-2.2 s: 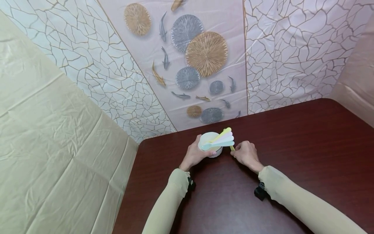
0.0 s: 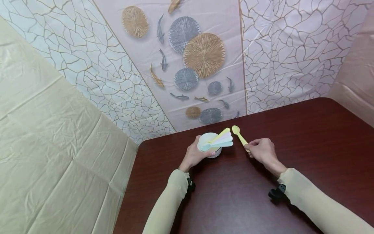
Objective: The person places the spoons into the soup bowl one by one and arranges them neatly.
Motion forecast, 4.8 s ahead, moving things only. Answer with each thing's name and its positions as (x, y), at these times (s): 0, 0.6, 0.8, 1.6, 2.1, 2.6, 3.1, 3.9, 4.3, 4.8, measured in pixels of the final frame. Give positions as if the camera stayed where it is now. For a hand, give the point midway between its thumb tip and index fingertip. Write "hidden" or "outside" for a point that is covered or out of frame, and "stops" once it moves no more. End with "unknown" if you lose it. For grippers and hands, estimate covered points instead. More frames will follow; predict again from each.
yellow plastic spoon: (241, 138) (241, 135) (241, 134) (235, 134) (230, 138) (222, 142) (216, 146) (214, 148) stops
right hand: (249, 146) (251, 142) (251, 142) (246, 141) (242, 143) (234, 146) (228, 148) stops

